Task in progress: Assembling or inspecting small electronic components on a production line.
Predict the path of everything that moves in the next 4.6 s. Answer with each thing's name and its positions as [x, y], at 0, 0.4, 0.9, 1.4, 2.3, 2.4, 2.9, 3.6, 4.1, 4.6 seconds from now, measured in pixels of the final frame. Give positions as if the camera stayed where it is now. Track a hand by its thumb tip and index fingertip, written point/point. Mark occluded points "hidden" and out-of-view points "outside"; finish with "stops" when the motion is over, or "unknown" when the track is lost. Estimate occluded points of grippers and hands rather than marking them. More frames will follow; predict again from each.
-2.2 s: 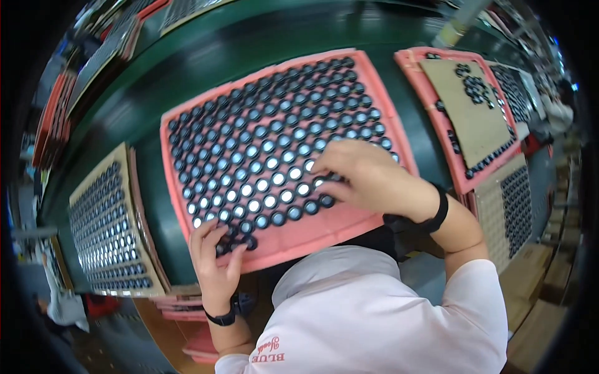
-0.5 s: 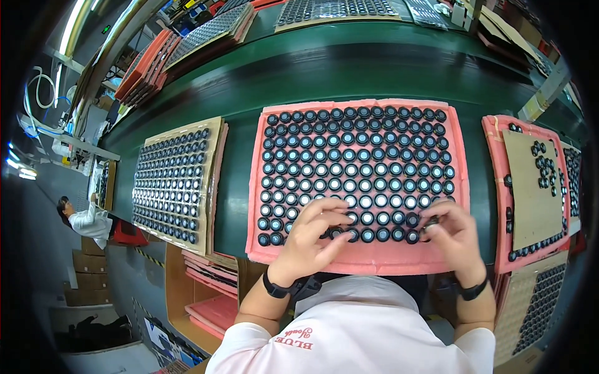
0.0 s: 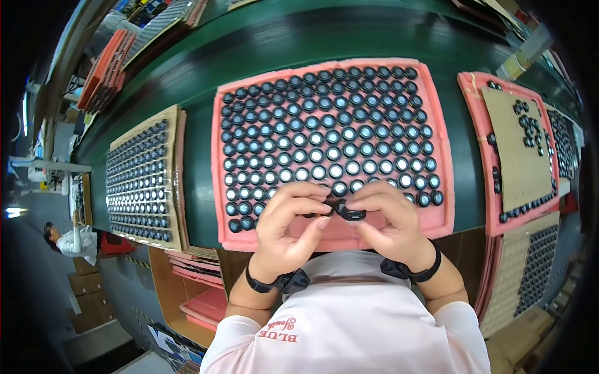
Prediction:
round black electronic component: [351, 211] [351, 218] [348, 223] [349, 221] [343, 223] [343, 223] [343, 223] [329, 225] [289, 231] [293, 225]
left hand: [326, 219]/[323, 207] [347, 233]/[341, 205] [343, 234]/[347, 205] [345, 235]/[346, 209] [339, 236]/[338, 205] [337, 236]/[338, 204] [336, 235]/[338, 203] [328, 230]/[327, 213] [288, 237]/[286, 227] [294, 232]/[289, 215]
right hand: [354, 220]/[352, 204] [357, 225]/[351, 213] [360, 220]/[358, 201] [351, 233]/[349, 212] [351, 236]/[351, 214] [350, 237]/[351, 213] [350, 238]/[350, 213] [353, 232]/[353, 221] [372, 219]/[368, 208] [375, 218]/[371, 209]

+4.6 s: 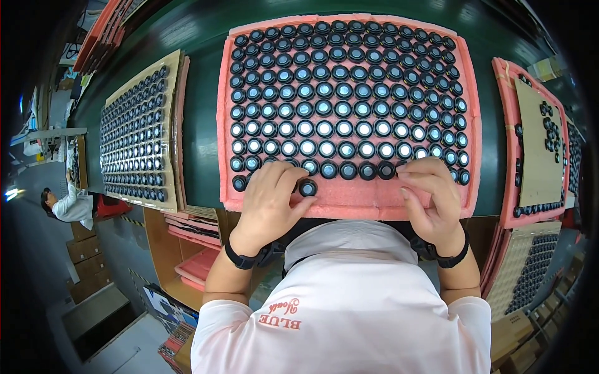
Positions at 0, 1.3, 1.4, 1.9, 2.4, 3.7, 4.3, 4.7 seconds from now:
round black electronic component: hidden hidden hidden [539, 143] [543, 137] [373, 178] [374, 189] [378, 188]
left hand: [307, 195]/[304, 176] [264, 363]/[315, 329] unknown
right hand: [405, 188]/[405, 178] [542, 143]/[547, 140] [541, 140]/[547, 137] [539, 142]/[544, 137] [540, 139]/[543, 133] [371, 186]/[373, 165] [388, 183]/[389, 168] [378, 201]/[378, 174]

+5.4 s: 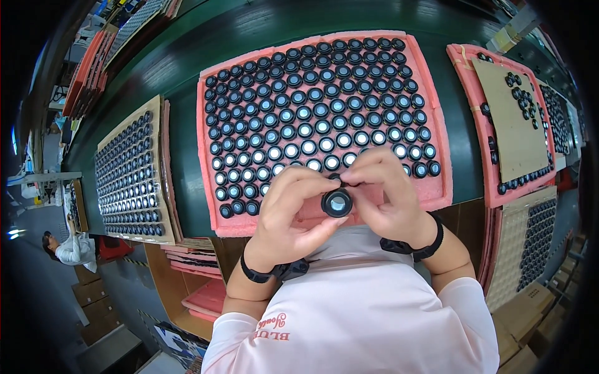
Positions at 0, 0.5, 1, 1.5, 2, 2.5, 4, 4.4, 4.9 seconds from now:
round black electronic component: [337, 202] [337, 204] [336, 204] [338, 204] [342, 207] [340, 208] [302, 203] stops
left hand: [339, 216]/[333, 185] [336, 215]/[331, 188] [329, 220]/[330, 182] [331, 219]/[335, 183] [337, 221]/[339, 187] [334, 221]/[338, 186] [300, 213]/[296, 196] [294, 213]/[288, 197] [276, 201]/[272, 193]
right hand: [354, 190]/[344, 179] [354, 194]/[346, 185] [351, 211]/[345, 207] [347, 215]/[345, 210] [348, 208]/[355, 210] [349, 213]/[356, 211] [393, 179]/[394, 178] [459, 124]/[459, 125] [521, 114]/[528, 112]

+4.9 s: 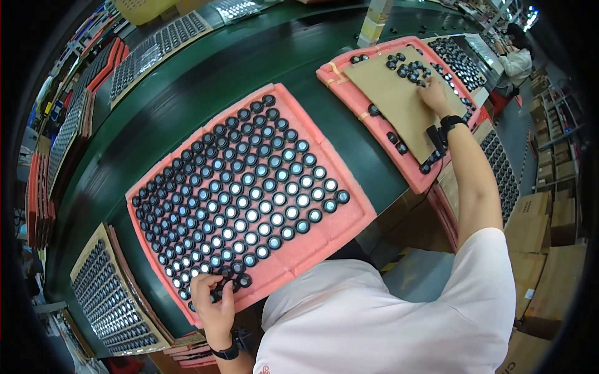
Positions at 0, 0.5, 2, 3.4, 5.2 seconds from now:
round black electronic component: [422, 84] [405, 89] [268, 260] [270, 270] [256, 275]
left hand: [226, 285]/[218, 281] [228, 279]/[221, 276] [269, 273]/[252, 253] [277, 281]/[261, 257] [234, 274]/[219, 265]
right hand: [419, 86]/[425, 78] [404, 94]/[403, 85] [275, 258]/[263, 242] [267, 266]/[280, 269] [299, 97]/[302, 96]

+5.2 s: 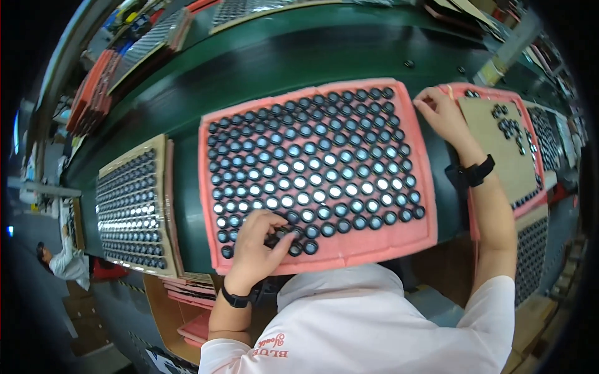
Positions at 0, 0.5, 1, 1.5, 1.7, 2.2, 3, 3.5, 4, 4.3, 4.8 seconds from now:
round black electronic component: [409, 64] [399, 63] [396, 151] [322, 201] [329, 194] [321, 192] [320, 192] [317, 188] [319, 190] [318, 188] [316, 195]
left hand: [292, 237]/[283, 223] [273, 227]/[265, 221] [281, 218]/[276, 211] [306, 191]/[301, 184] [305, 189]/[300, 182] [328, 213]/[320, 182] [323, 209]/[318, 184] [323, 209]/[315, 180] [324, 212]/[313, 182] [324, 211]/[313, 182] [334, 217]/[319, 186]
right hand: [418, 104]/[420, 103] [408, 69]/[399, 63] [400, 151]/[395, 143] [325, 210]/[319, 194] [334, 202]/[328, 186] [332, 200]/[322, 190] [330, 208]/[325, 189] [332, 199]/[322, 178] [336, 200]/[322, 181] [335, 201]/[323, 181] [331, 198]/[319, 197]

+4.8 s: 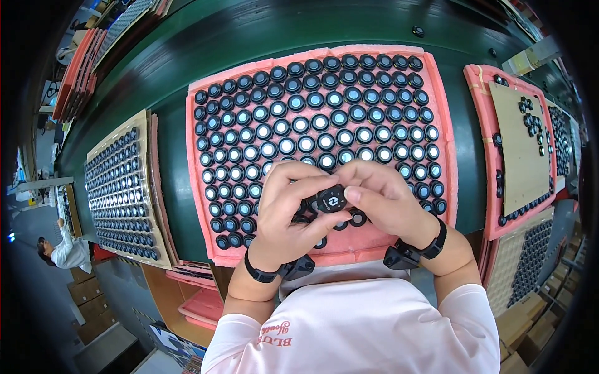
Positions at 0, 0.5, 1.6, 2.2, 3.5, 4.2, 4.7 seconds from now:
round black electronic component: [331, 198] [339, 201] [333, 198] [338, 195] [340, 239] stops
left hand: [348, 215]/[332, 178] [357, 228]/[341, 178] [340, 216]/[326, 176] [339, 210]/[330, 181] [263, 234]/[269, 188] [259, 107]/[259, 99] [291, 36]/[286, 35]
right hand: [346, 193]/[331, 189] [343, 187]/[324, 200] [338, 211]/[333, 191] [344, 203]/[344, 189] [359, 250]/[348, 241] [405, 172]/[404, 160] [434, 37]/[429, 29]

